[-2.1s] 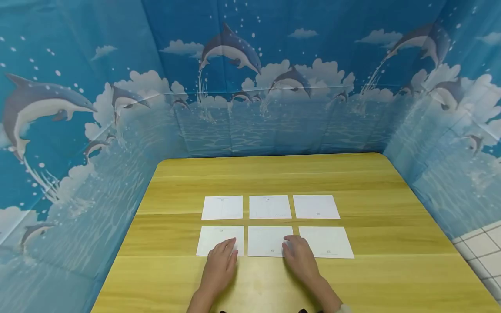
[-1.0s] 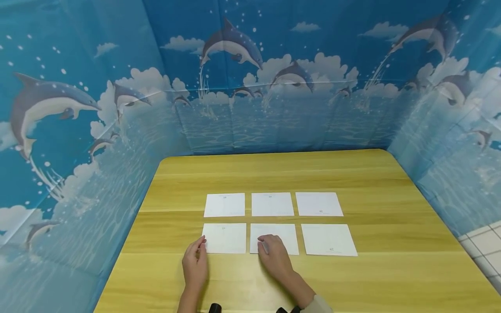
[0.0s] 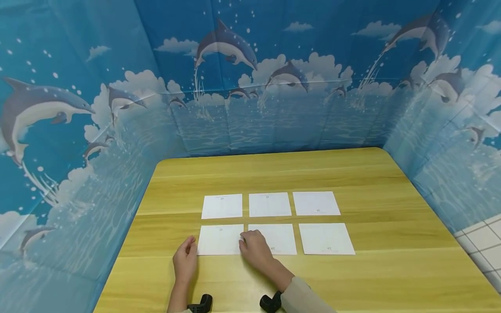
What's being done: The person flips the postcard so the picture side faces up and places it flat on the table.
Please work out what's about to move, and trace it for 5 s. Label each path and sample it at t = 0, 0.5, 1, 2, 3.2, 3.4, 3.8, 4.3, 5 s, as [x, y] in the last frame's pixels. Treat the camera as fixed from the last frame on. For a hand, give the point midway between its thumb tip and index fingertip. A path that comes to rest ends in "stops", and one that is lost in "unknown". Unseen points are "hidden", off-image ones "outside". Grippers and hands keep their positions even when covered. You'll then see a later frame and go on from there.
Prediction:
blue postcard with four large characters and white back: [221, 239] [221, 239] [221, 239] [219, 236] [217, 248] [218, 251] [220, 254] [218, 248] [218, 242]
left hand: [201, 239] [204, 240] [206, 240] [204, 235] [202, 252] [203, 257] [204, 261] [204, 253] [205, 245]
right hand: [248, 238] [248, 238] [248, 238] [249, 230] [247, 243] [248, 248] [251, 251] [249, 245] [244, 242]

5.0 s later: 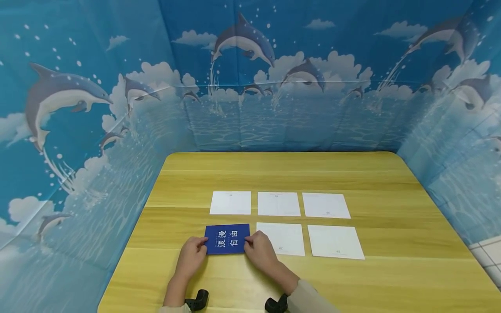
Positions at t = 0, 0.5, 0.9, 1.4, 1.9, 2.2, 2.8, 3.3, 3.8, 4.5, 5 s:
left hand: [214, 242] [214, 240] [213, 240] [213, 241] [219, 238] [234, 233] [253, 228] [261, 231] [263, 234] stops
right hand: [253, 241] [253, 242] [255, 247] [254, 247] [266, 236] [290, 232] [316, 229] [315, 233] stops

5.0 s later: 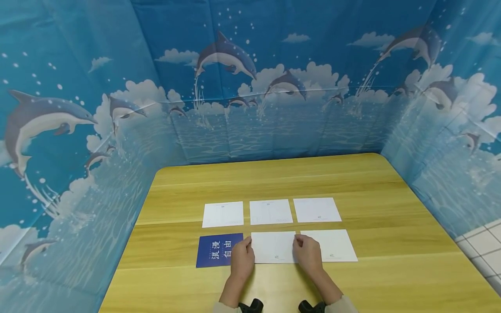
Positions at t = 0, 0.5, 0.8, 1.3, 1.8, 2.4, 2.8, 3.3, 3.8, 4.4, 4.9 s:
left hand: [258, 241] [258, 240] [261, 237] [260, 236] [258, 239] [259, 252] [260, 260] [260, 263] [261, 260] [260, 256] [259, 254]
right hand: [302, 239] [303, 238] [303, 237] [303, 236] [305, 238] [308, 250] [309, 258] [309, 261] [307, 259] [308, 256] [305, 252]

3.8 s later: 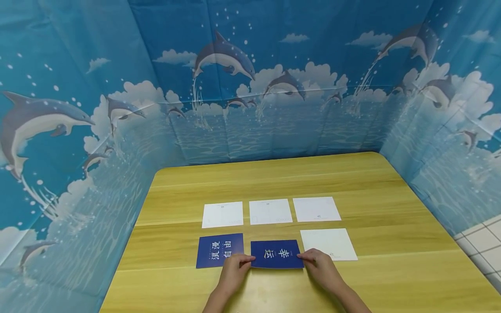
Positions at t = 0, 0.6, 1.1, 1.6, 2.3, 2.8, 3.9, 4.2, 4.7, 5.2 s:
left hand: [261, 260] [260, 256] [259, 254] [259, 255] [259, 256] [260, 256] [262, 256] [263, 256] [283, 241] [300, 239]
right hand: [307, 259] [308, 256] [305, 252] [299, 252] [299, 253] [299, 252] [299, 253] [300, 252] [325, 249] [353, 245]

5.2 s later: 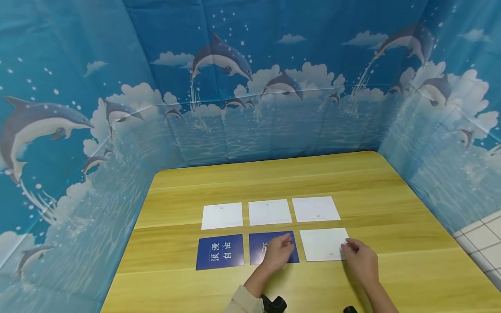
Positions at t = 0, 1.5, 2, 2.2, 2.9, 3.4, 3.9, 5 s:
blue postcard with small moon, text lines and white back: [327, 244] [325, 244] [326, 244] [327, 242] [331, 242] [331, 243] [334, 245] [339, 261]
left hand: [299, 239] [313, 246] [312, 249] [311, 243] [314, 242] [315, 239] [317, 241] [323, 263]
right hand: [352, 244] [357, 240] [358, 242] [358, 243] [359, 239] [361, 239] [366, 242] [373, 264]

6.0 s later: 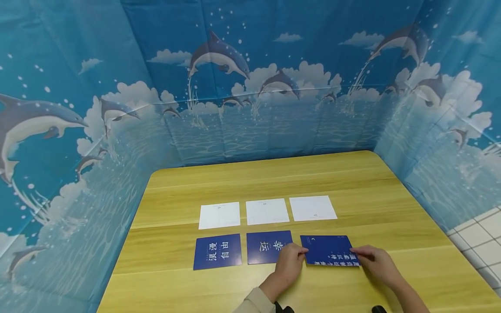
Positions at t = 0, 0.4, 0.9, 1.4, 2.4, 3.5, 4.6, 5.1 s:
left hand: [313, 252] [311, 249] [310, 255] [309, 254] [308, 254] [305, 223] [302, 217] [301, 214]
right hand: [361, 254] [355, 248] [350, 248] [349, 249] [349, 250] [355, 230] [347, 211] [341, 211]

